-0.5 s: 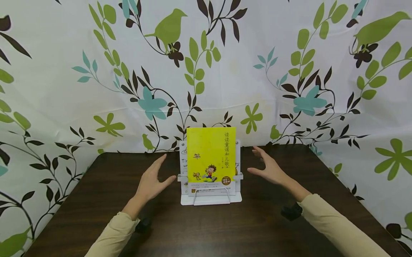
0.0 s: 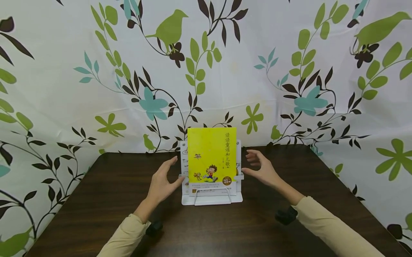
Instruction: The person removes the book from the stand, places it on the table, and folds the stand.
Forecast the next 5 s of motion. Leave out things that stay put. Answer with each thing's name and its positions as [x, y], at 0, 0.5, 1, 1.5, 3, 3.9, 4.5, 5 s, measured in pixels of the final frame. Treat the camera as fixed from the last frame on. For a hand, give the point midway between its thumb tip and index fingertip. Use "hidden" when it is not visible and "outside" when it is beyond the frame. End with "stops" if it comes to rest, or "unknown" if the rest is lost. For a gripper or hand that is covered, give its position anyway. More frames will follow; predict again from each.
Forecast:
yellow children's book: [212, 161] [212, 161] [212, 160] [212, 160] [210, 160] [211, 158] [211, 148] [212, 141]
left hand: [178, 168] [183, 167] [185, 166] [186, 165] [185, 165] [186, 162] [186, 152] [186, 145]
right hand: [245, 161] [237, 166] [237, 166] [234, 166] [232, 162] [232, 159] [234, 150] [235, 143]

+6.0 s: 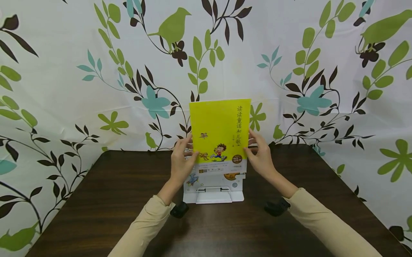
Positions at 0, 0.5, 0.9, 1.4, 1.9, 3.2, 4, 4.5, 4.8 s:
yellow children's book: [220, 137] [230, 145] [238, 153] [255, 160] [267, 170] [278, 187] [277, 189] [276, 192] [276, 193]
left hand: [193, 143] [203, 150] [212, 156] [228, 161] [243, 169] [255, 187] [258, 191] [258, 195] [258, 196]
right hand: [245, 139] [256, 144] [263, 150] [279, 155] [291, 166] [300, 185] [299, 186] [299, 189] [299, 191]

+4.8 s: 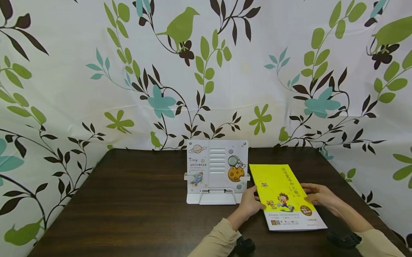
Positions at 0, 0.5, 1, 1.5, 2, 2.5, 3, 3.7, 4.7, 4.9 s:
left hand: [264, 198] [263, 199] [264, 200] [262, 198] [267, 198] [234, 181] [185, 171] [184, 163] [183, 168] [183, 171]
right hand: [305, 195] [306, 194] [307, 195] [307, 192] [299, 184] [284, 178] [261, 170] [245, 166] [243, 163] [242, 161]

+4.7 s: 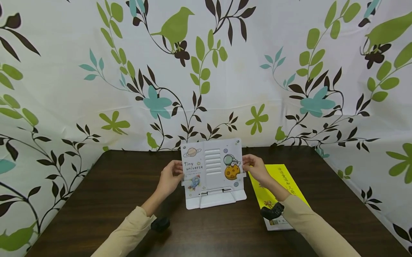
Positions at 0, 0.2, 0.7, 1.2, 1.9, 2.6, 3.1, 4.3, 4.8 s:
left hand: [180, 171] [181, 174] [182, 182] [183, 184] [181, 157] [183, 160] [183, 160] [183, 169] [188, 178]
right hand: [241, 164] [240, 162] [237, 160] [237, 159] [231, 187] [223, 194] [220, 193] [222, 191] [223, 186]

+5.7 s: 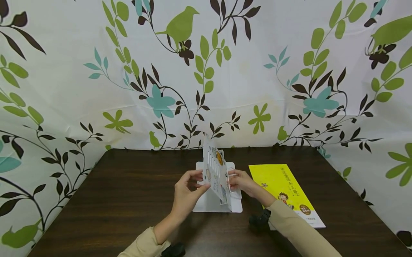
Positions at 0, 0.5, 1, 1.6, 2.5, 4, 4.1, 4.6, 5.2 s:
left hand: [205, 181] [206, 180] [200, 182] [193, 189] [198, 195] stops
right hand: [226, 180] [227, 180] [229, 178] [217, 187] [215, 187] [227, 186] stops

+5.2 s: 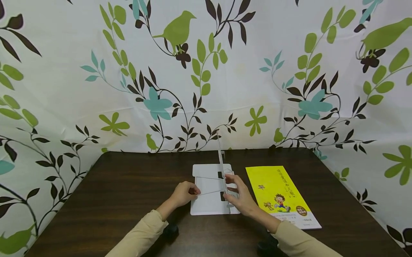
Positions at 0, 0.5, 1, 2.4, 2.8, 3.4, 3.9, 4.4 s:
white folding book stand: [218, 183] [215, 182] [210, 181] [207, 180] [205, 182] [204, 185] stops
left hand: [195, 198] [195, 204] [192, 198] [186, 185] [180, 189] [173, 201] [171, 206] [171, 207]
right hand: [223, 187] [217, 189] [211, 191] [212, 194] [219, 201] [222, 206] [222, 207] [225, 203]

